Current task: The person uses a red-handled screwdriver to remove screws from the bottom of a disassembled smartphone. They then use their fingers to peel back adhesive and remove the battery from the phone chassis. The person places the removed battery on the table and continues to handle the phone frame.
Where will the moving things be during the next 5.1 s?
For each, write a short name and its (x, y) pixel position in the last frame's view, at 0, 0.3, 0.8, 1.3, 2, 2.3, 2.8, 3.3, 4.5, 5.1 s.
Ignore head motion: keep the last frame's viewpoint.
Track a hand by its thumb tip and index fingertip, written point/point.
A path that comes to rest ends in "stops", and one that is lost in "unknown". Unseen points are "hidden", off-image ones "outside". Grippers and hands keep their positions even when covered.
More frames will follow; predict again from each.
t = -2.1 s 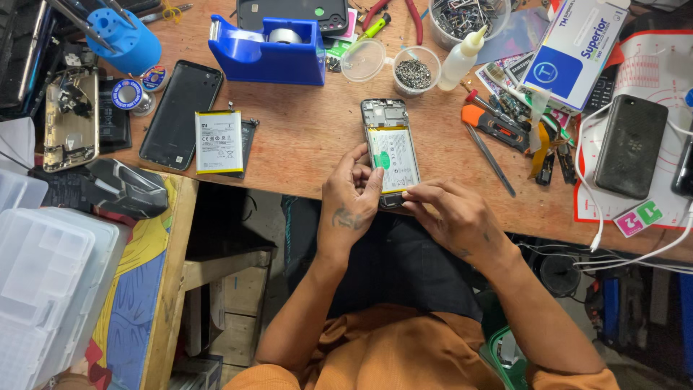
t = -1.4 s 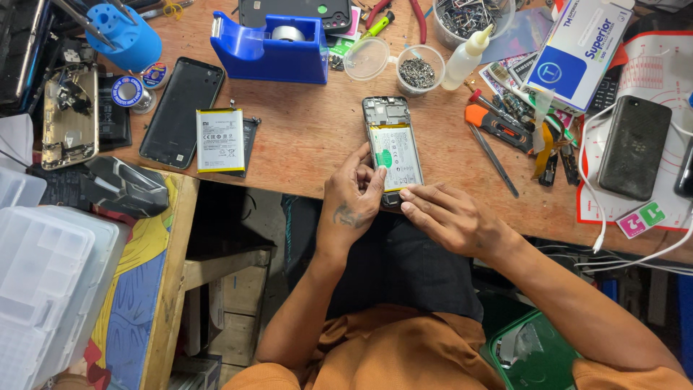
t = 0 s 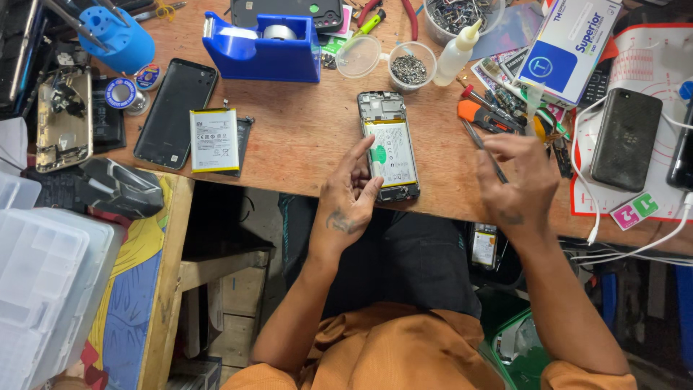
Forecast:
red-handled screwdriver: (491, 108) (491, 108) (491, 108) (490, 105) (499, 93) (523, 119) (463, 160) (456, 169) (419, 179) (415, 173)
left hand: (381, 181)/(371, 138) (385, 180)/(374, 135) (400, 208)/(386, 157) (397, 208)/(382, 159) (392, 206)/(383, 198) (392, 208)/(385, 204) (399, 209)/(396, 198) (401, 208)/(397, 199) (396, 206)/(389, 201) (392, 206)/(388, 197)
right hand: (478, 151)/(488, 145) (508, 151)/(517, 141) (527, 137)/(529, 123) (482, 110)/(491, 97) (490, 97)/(498, 94) (495, 115)/(514, 110) (443, 162)/(468, 133) (440, 180)/(475, 142) (410, 188)/(427, 159) (404, 181)/(416, 147)

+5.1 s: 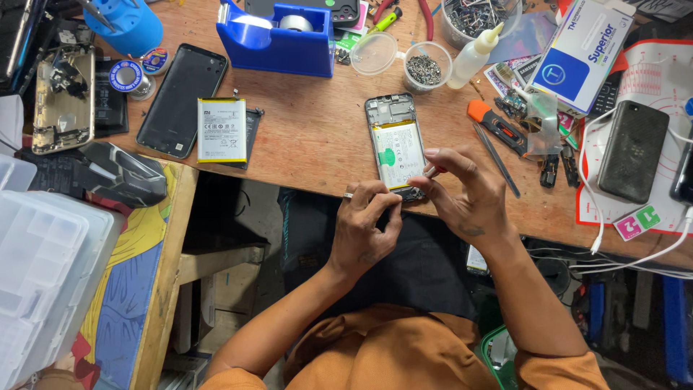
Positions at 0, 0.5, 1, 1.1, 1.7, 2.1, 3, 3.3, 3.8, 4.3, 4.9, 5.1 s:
red-handled screwdriver: (427, 174) (426, 176) (428, 178) (430, 180) (434, 178) (430, 177) (435, 175) (441, 180) (435, 182) (436, 178) (443, 173) (451, 173)
left hand: (399, 207)/(396, 198) (399, 206)/(394, 194) (399, 207)/(392, 193) (399, 207)/(391, 193) (398, 207)/(391, 189) (397, 207)/(388, 181) (399, 209)/(392, 191) (399, 208)/(392, 190) (399, 208)/(392, 191) (400, 208)/(393, 188) (402, 207)/(394, 185) (408, 201)/(402, 185)
right hand: (414, 182)/(430, 148) (425, 189)/(431, 152) (427, 192)/(434, 155) (418, 193)/(432, 157) (422, 186)/(437, 156) (428, 189)/(440, 154) (437, 183)/(449, 150) (427, 183)/(447, 159) (424, 186)/(441, 158) (433, 183)/(450, 155) (442, 180)/(467, 146) (453, 177)/(483, 142)

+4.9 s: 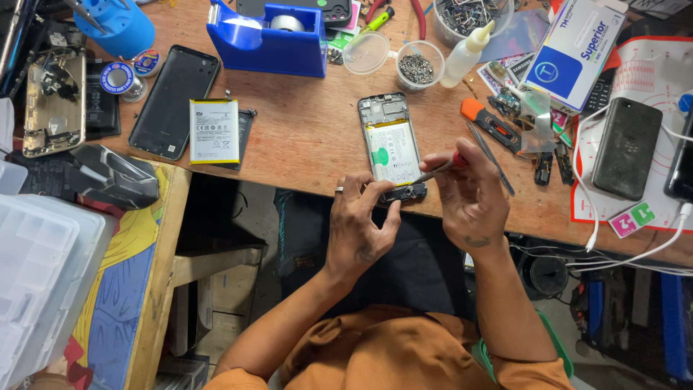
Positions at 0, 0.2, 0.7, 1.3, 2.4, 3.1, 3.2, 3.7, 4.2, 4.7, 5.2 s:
red-handled screwdriver: (436, 171) (444, 171) (467, 169) (464, 172) (426, 183) (424, 183) (433, 179) (464, 177) (445, 182) (430, 184) (448, 182)
left hand: (397, 206)/(388, 183) (403, 199)/(397, 183) (407, 190)/(404, 185) (416, 189)/(400, 178) (400, 195)/(401, 182) (403, 191)/(405, 187) (402, 190)/(405, 185) (402, 190)/(399, 182) (397, 183)/(391, 182) (392, 190)/(397, 180) (406, 190)/(396, 181)
right hand: (436, 178)/(460, 143) (447, 175)/(475, 139) (465, 173)/(500, 142) (463, 176)/(497, 148) (422, 195)/(439, 172) (416, 197)/(440, 164) (425, 185)/(446, 159) (470, 175)/(498, 152) (451, 182)/(474, 161) (435, 187)/(453, 165) (452, 185)/(475, 166)

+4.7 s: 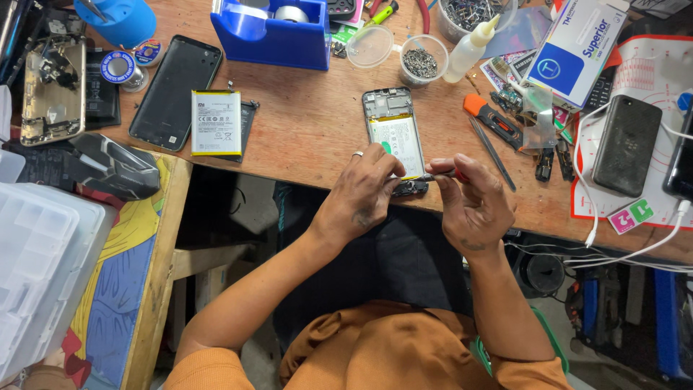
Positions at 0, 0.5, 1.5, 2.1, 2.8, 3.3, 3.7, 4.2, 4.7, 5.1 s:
opened smartphone chassis with battery: (394, 142) (394, 141) (406, 147) (402, 137) (398, 140) (397, 144) (389, 142) (409, 137) (416, 145) (416, 143)
red-handled screwdriver: (435, 177) (452, 175) (483, 160) (458, 132) (473, 122) stops
left hand: (396, 183)/(401, 174) (410, 184)/(400, 174) (436, 46)/(433, 45) (382, 170)/(373, 139) (387, 157)/(363, 130) (386, 162)/(376, 136) (387, 167)/(349, 120) (376, 149)/(391, 146) (384, 167)/(390, 164) (383, 166)/(384, 169)
right hand: (440, 181)/(458, 158) (457, 178)/(481, 159) (486, 158)/(514, 136) (449, 125)/(451, 108) (422, 200)/(434, 165) (402, 211)/(426, 163) (409, 203)/(412, 172) (408, 198)/(408, 184) (401, 205)/(408, 183) (406, 198)/(408, 173)

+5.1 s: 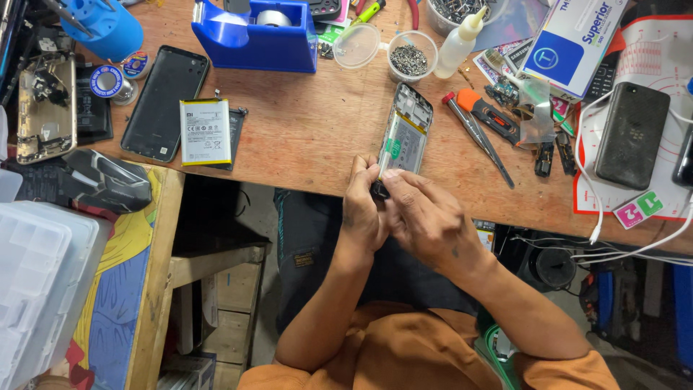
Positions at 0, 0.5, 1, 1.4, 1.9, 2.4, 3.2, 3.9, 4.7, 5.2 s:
opened smartphone chassis with battery: (404, 141) (408, 146) (406, 150) (408, 149) (397, 150) (401, 154) (391, 151) (385, 153) stops
left hand: (373, 166)/(374, 168) (375, 167)/(381, 174) (380, 165)/(391, 151) (380, 172)/(397, 152) (372, 160)/(388, 156) (383, 168)/(401, 136) (378, 169)/(386, 131) (374, 167)/(377, 129) (369, 168)/(379, 133) (357, 163)/(387, 137)
right hand: (394, 198)/(393, 173) (391, 216)/(400, 189) (396, 222)/(401, 209) (390, 219)/(392, 194) (391, 226)/(396, 208) (394, 231)/(398, 207) (393, 226)/(400, 196) (395, 217)/(399, 197) (391, 215)/(396, 197) (403, 219)/(405, 198)

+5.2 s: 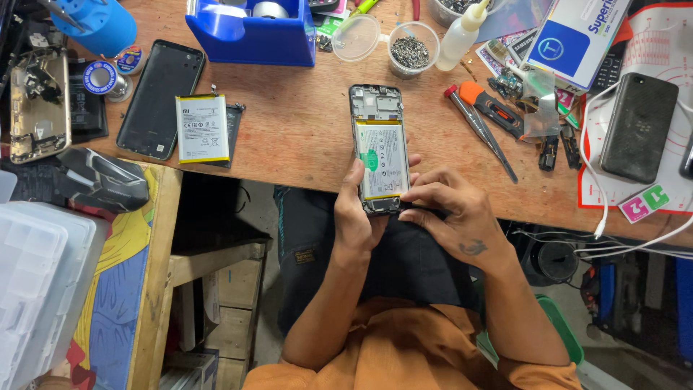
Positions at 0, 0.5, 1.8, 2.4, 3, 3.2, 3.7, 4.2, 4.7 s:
left hand: (356, 160)/(387, 133) (359, 163)/(389, 135) (368, 173)/(393, 139) (367, 172)/(392, 140) (374, 210)/(378, 137) (377, 209)/(378, 136) (373, 211)/(384, 139) (372, 197)/(382, 134) (373, 187)/(378, 132)
right hand: (403, 217)/(405, 196) (399, 220)/(405, 197) (400, 227)/(405, 204) (399, 225)/(405, 201) (402, 215)/(401, 191) (403, 213)/(402, 191) (404, 209)/(401, 191) (413, 204)/(414, 181) (414, 208)/(418, 184)

